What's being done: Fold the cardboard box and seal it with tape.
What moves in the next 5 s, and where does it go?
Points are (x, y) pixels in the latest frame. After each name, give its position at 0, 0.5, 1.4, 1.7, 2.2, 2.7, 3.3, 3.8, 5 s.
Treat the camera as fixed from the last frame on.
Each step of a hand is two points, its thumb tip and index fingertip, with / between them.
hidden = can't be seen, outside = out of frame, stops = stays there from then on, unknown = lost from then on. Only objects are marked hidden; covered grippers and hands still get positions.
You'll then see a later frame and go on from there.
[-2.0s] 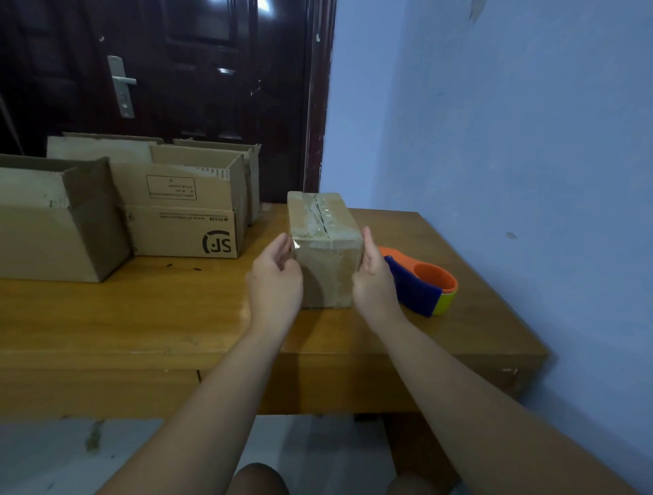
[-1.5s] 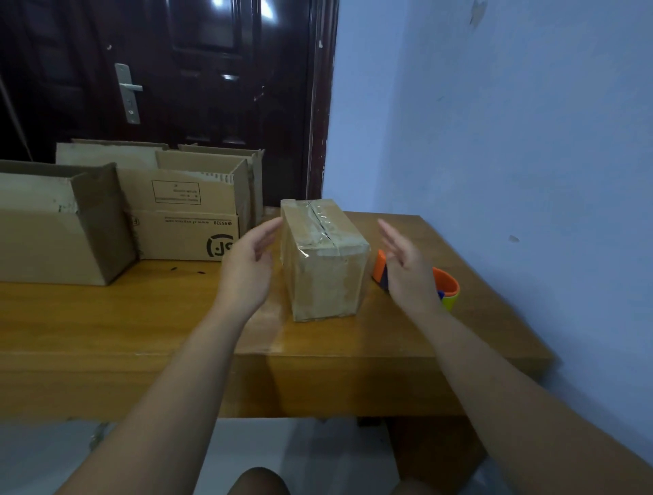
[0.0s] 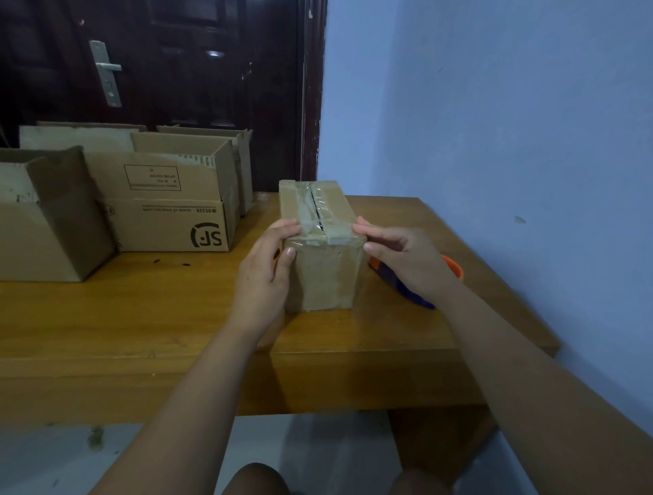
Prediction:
small cardboard box with white shipping label: (321, 246) (321, 246) (319, 248) (317, 249) (317, 247) (317, 247) (283, 262) (283, 253) (336, 244)
orange and blue tape dispenser: (418, 283) (418, 283) (418, 283) (418, 283) (418, 283) (418, 283) (418, 283) (408, 275) (447, 251)
left hand: (290, 246)/(300, 225) (294, 246)/(301, 225) (285, 213)/(303, 223) (300, 240)/(300, 220) (305, 244)/(301, 223) (289, 240)/(298, 221) (223, 209)/(225, 188) (258, 284)/(252, 222) (417, 243)/(404, 196)
right hand: (365, 249)/(350, 223) (363, 248)/(351, 223) (364, 218)/(350, 228) (351, 241)/(350, 227) (326, 248)/(349, 233) (350, 238)/(348, 237) (338, 249)/(330, 229) (408, 254)/(414, 233) (428, 233)/(425, 220)

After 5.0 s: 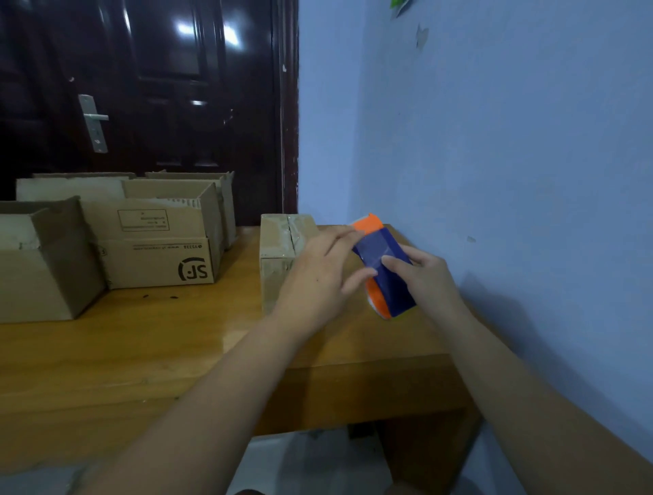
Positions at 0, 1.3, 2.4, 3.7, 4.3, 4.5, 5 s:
small cardboard box with white shipping label: (283, 257) (283, 257) (283, 257) (283, 257) (264, 267) stops
orange and blue tape dispenser: (384, 267) (393, 289) (365, 230) (336, 275) (327, 268) (336, 256) (361, 265)
left hand: (372, 263)/(359, 226) (301, 205)/(305, 195) (239, 245)/(213, 244) (234, 293)/(223, 259) (252, 269)/(259, 249) (246, 271)/(258, 248) (248, 263)/(260, 243)
right hand: (384, 255)/(381, 244) (395, 290)/(392, 261) (387, 241)/(371, 216) (350, 291)/(343, 260) (336, 287)/(337, 253) (337, 272)/(360, 208) (360, 265)/(367, 218)

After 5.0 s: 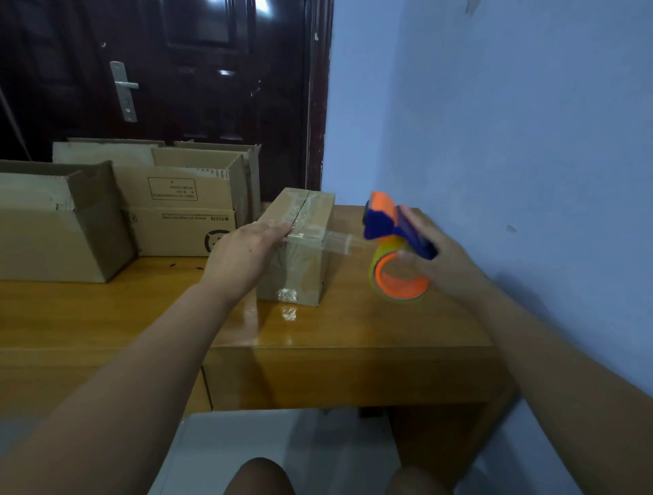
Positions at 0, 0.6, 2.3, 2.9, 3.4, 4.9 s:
orange and blue tape dispenser: (399, 247) (392, 266) (399, 283) stops
left hand: (276, 238)/(289, 218) (283, 239)/(290, 224) (337, 237)/(328, 224) (310, 236)/(323, 216) (320, 235)/(324, 218) (258, 242)/(264, 224)
right hand: (393, 248)/(405, 198) (382, 269)/(370, 223) (385, 280)/(376, 309) (403, 259)/(423, 280) (365, 222)/(347, 205) (328, 246)/(322, 229)

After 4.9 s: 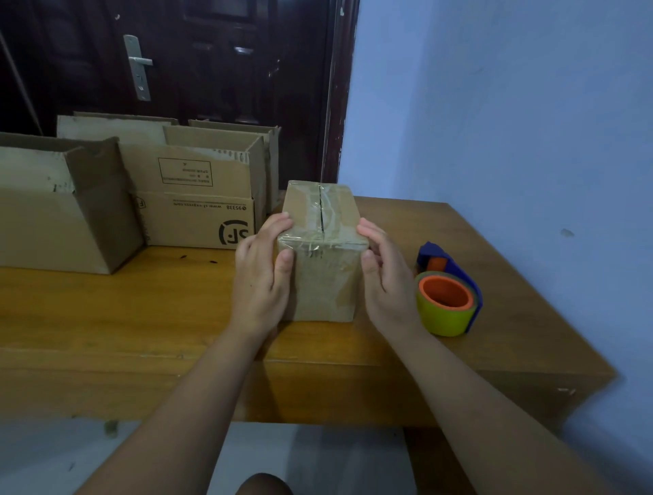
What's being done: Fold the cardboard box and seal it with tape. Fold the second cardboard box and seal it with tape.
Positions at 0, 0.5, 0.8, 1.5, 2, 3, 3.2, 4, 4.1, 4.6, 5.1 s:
small cardboard box with white shipping label: (321, 251) (322, 252) (322, 253) (322, 252) (321, 253) (316, 203) (371, 177) (438, 182) (441, 183) stops
left hand: (285, 240)/(290, 217) (290, 242)/(297, 219) (297, 224)/(300, 230) (301, 245)/(298, 225) (298, 238)/(298, 225) (227, 192)/(235, 176) (290, 181)/(294, 165) (402, 172)/(400, 168) (408, 175)/(403, 170) (399, 202)/(398, 168) (297, 231)/(282, 182)
right hand: (365, 247)/(357, 225) (360, 246)/(358, 225) (353, 252)/(356, 225) (351, 246)/(354, 232) (358, 245)/(350, 233) (394, 191)/(404, 171) (459, 161)/(454, 145) (474, 173)/(478, 171) (474, 175)/(480, 175) (453, 189)/(474, 169) (342, 258)/(320, 228)

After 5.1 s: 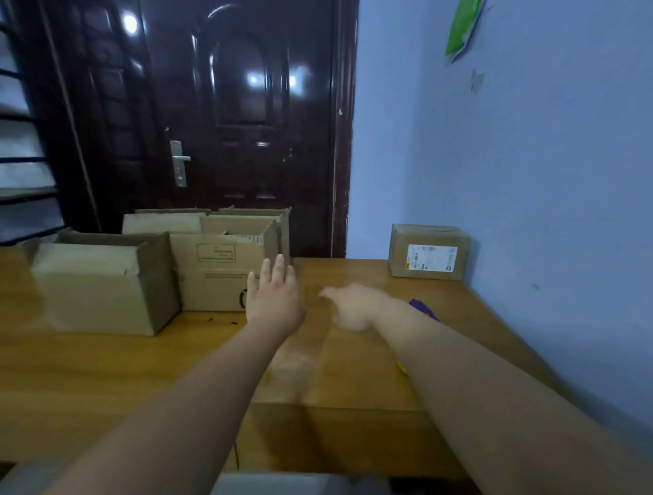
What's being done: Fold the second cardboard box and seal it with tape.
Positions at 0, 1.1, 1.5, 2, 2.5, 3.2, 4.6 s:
cardboard box with SF logo: (222, 265) (239, 282) (306, 308) (314, 319) (315, 321) (317, 323) (321, 324)
orange and blue tape dispenser: (420, 316) (420, 316) (420, 316) (420, 316) (420, 316) (420, 316) (434, 317)
left hand: (299, 295)/(288, 258) (253, 246)/(229, 227) (302, 277)/(299, 278) (308, 263)/(293, 274) (281, 272)/(264, 245) (274, 284)/(252, 262) (296, 289)/(299, 280)
right hand: (335, 316)/(318, 292) (275, 254)/(276, 257) (323, 258)/(325, 262) (347, 284)/(341, 292) (349, 291)/(345, 279) (328, 262)/(339, 231) (435, 334)/(430, 321)

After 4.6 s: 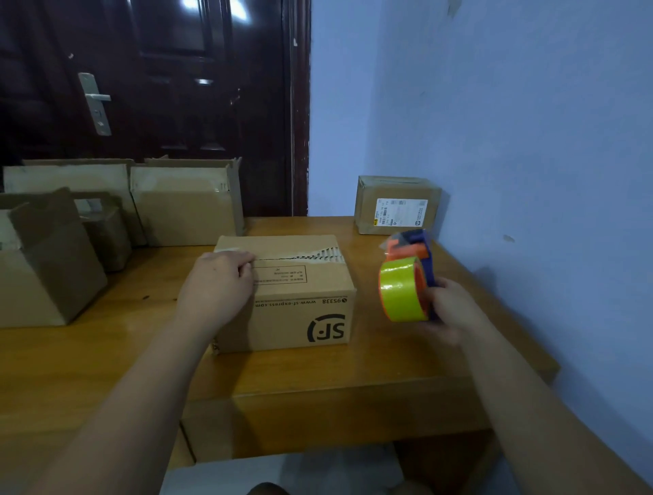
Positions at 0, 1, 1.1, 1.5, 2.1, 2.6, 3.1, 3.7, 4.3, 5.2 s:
cardboard box with SF logo: (283, 294) (332, 303) stops
orange and blue tape dispenser: (407, 278) (362, 213) (355, 213) (345, 214) (303, 211) (300, 214) (296, 213) (290, 209) (297, 207) (290, 209)
left hand: (248, 258)/(252, 245) (303, 246)/(312, 236) (328, 222)/(323, 204) (301, 207)/(306, 209) (258, 245)/(241, 234) (257, 252)/(228, 235) (256, 259)/(235, 251) (258, 248)/(253, 243) (254, 247)/(252, 245) (254, 254)/(247, 249)
right hand: (410, 298)/(404, 283) (362, 226)/(369, 199) (355, 228)/(364, 195) (344, 236)/(358, 189) (302, 233)/(319, 195) (313, 234)/(323, 182) (309, 236)/(319, 183) (306, 228)/(317, 211) (314, 221)/(320, 199) (310, 221)/(319, 196)

